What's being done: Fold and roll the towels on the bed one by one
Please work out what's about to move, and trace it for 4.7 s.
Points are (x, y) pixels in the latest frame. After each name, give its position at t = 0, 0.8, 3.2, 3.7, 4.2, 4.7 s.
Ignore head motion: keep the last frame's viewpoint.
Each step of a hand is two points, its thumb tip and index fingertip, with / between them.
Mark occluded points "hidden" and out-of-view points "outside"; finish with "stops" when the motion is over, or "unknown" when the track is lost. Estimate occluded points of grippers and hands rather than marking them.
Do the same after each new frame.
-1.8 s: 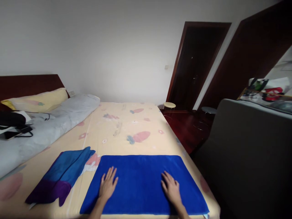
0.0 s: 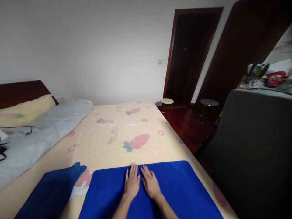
royal blue towel: (144, 193) (144, 193) (144, 193) (143, 187) (132, 197) (124, 214)
left hand: (135, 176)/(135, 166) (120, 191)/(120, 179) (142, 169)/(144, 166) (140, 165)/(141, 166) (112, 153)/(115, 153) (51, 183)/(70, 156)
right hand: (145, 178)/(143, 167) (176, 190)/(178, 178) unknown

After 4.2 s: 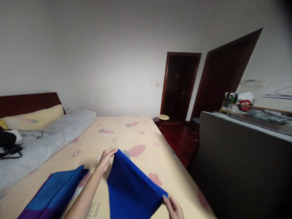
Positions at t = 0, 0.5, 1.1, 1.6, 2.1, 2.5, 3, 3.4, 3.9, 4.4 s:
royal blue towel: (130, 189) (126, 184) (126, 174) (129, 178) (127, 165) (128, 147) (131, 189) (132, 195) (132, 198) (132, 198)
left hand: (118, 149)/(119, 151) (96, 150)/(98, 143) (90, 150)/(92, 146) (95, 156)/(92, 156) (102, 148)/(101, 148) (103, 140)/(104, 139) outside outside outside outside/(132, 216)
right hand: (162, 196)/(159, 197) (165, 148)/(163, 147) (161, 140)/(159, 136) (158, 146)/(155, 146) (149, 141)/(150, 141) (151, 138)/(150, 138) (161, 217)/outside outside outside outside

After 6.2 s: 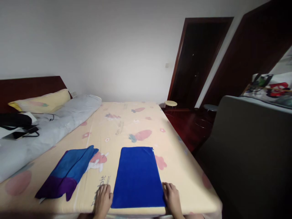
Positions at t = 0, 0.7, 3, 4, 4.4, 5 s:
left hand: (107, 191)/(110, 188) (112, 178)/(114, 172) (108, 206)/(113, 205) (112, 194)/(115, 188) (112, 195)/(117, 192) (129, 197)/(134, 193)
right hand: (165, 188)/(162, 184) (161, 173)/(159, 167) (164, 202)/(162, 200) (161, 190)/(160, 187) (162, 191)/(164, 186) (147, 196)/(144, 195)

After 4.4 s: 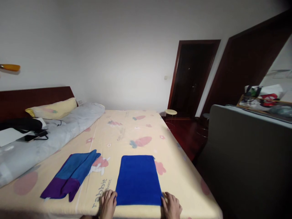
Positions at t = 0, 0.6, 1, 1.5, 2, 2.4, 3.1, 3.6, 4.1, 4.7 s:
royal blue towel: (138, 181) (138, 181) (138, 182) (138, 181) (138, 182) (138, 182) (138, 183) (138, 188) stops
left hand: (112, 198)/(117, 196) (129, 202)/(134, 198) (114, 208)/(120, 199) (112, 205)/(117, 202) (113, 196)/(116, 189) (134, 204)/(140, 197) (113, 204)/(119, 197) (114, 199)/(116, 197) (127, 201)/(131, 195) (114, 209)/(120, 197)
right hand: (162, 197)/(164, 193) (147, 201)/(144, 200) (161, 208)/(157, 199) (163, 204)/(160, 200) (162, 196)/(162, 191) (145, 202)/(141, 197) (162, 206)/(157, 194) (162, 198)/(162, 194) (148, 200)/(145, 193) (162, 207)/(155, 197)

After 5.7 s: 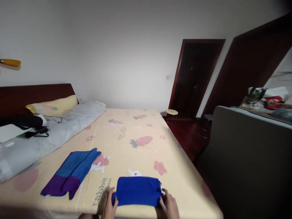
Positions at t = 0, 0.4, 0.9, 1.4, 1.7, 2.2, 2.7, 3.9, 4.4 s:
royal blue towel: (138, 192) (138, 190) (139, 190) (139, 189) (138, 194) (139, 193) (138, 192) (143, 186) (143, 191)
left hand: (114, 197)/(114, 189) (121, 198)/(123, 192) (129, 207)/(137, 196) (113, 202)/(121, 189) (115, 195)/(116, 188) (121, 192)/(124, 185) (124, 204)/(130, 190) unknown
right hand: (160, 195)/(161, 191) (157, 200)/(157, 192) (152, 211)/(144, 196) (164, 204)/(158, 192) (161, 195)/(160, 191) (154, 193)/(153, 186) (154, 205)/(147, 191) (146, 180)/(148, 174) (143, 185)/(144, 179)

